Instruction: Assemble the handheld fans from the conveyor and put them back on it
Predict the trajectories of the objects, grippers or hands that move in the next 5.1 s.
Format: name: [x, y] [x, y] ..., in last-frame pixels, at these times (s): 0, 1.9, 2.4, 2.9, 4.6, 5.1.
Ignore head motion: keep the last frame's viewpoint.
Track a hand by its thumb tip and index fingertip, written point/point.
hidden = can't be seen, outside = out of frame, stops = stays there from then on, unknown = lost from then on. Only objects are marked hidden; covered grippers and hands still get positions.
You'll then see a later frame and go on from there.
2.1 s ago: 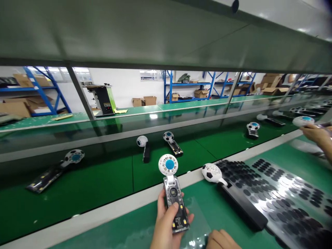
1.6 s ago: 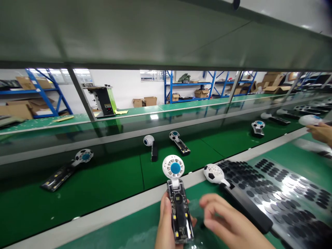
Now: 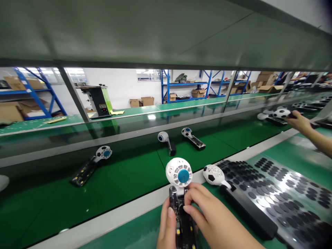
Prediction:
white-headed handheld fan: [182, 202] [191, 138] stops
white-headed handheld fan: [168, 142] [176, 231] [174, 235] [177, 232] [178, 228] [160, 163]
left hand: [170, 204]/[171, 197] [166, 199]/[176, 199] [169, 196]/[181, 214] [171, 196]/[179, 202] [166, 203]/[169, 198] unknown

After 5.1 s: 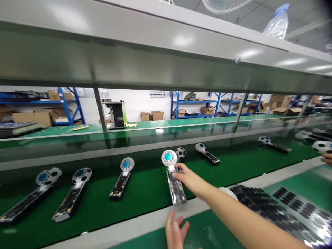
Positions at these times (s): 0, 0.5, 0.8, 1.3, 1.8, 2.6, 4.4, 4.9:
white-headed handheld fan: [174, 177] [171, 167] [171, 167] [171, 167] [171, 167] [171, 167] [171, 167] hidden
soccer-ball handheld fan: [179, 155] [190, 160] [189, 232] [190, 248] [187, 242] [189, 242] [164, 167] [164, 167]
white-headed handheld fan: [122, 178] [122, 178] [122, 178] [122, 178] [122, 178] [122, 178] [190, 207] [181, 236]
right hand: [176, 172]/[176, 167] [191, 163]/[192, 160] outside/[200, 238] unknown

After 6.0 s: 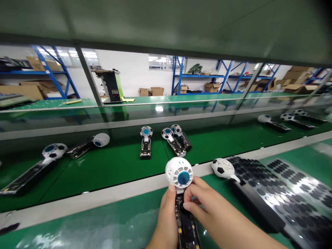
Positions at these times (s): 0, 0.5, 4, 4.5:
white-headed handheld fan: [184, 203] [183, 200] [214, 135] [214, 135]
soccer-ball handheld fan: [173, 142] [173, 142] [197, 216] [200, 216]
left hand: [171, 182]/[188, 189] [171, 182]/[186, 185] [185, 188]/[200, 201] [189, 191]/[195, 191]
right hand: [189, 204]/[190, 209] [189, 204]/[189, 208] [219, 240]/[222, 248] [211, 227]/[211, 235]

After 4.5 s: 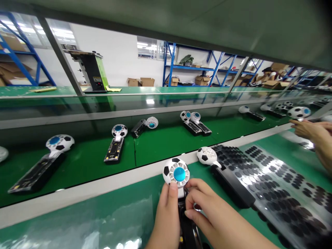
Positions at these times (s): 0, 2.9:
soccer-ball handheld fan: [183, 202] [207, 120]
soccer-ball handheld fan: [190, 122] [175, 209]
left hand: [173, 179]/[180, 179] [162, 171]/[181, 188]
right hand: [193, 210]/[192, 217] [205, 229]/[191, 225]

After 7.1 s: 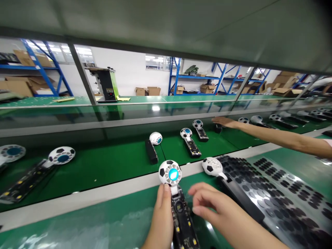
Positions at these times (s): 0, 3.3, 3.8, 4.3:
soccer-ball handheld fan: [177, 204] [171, 137] stops
soccer-ball handheld fan: [190, 142] [169, 192] [168, 199] [170, 196]
left hand: [167, 182]/[171, 180] [163, 165]/[181, 187] [160, 176]/[178, 196] [162, 177]/[177, 193]

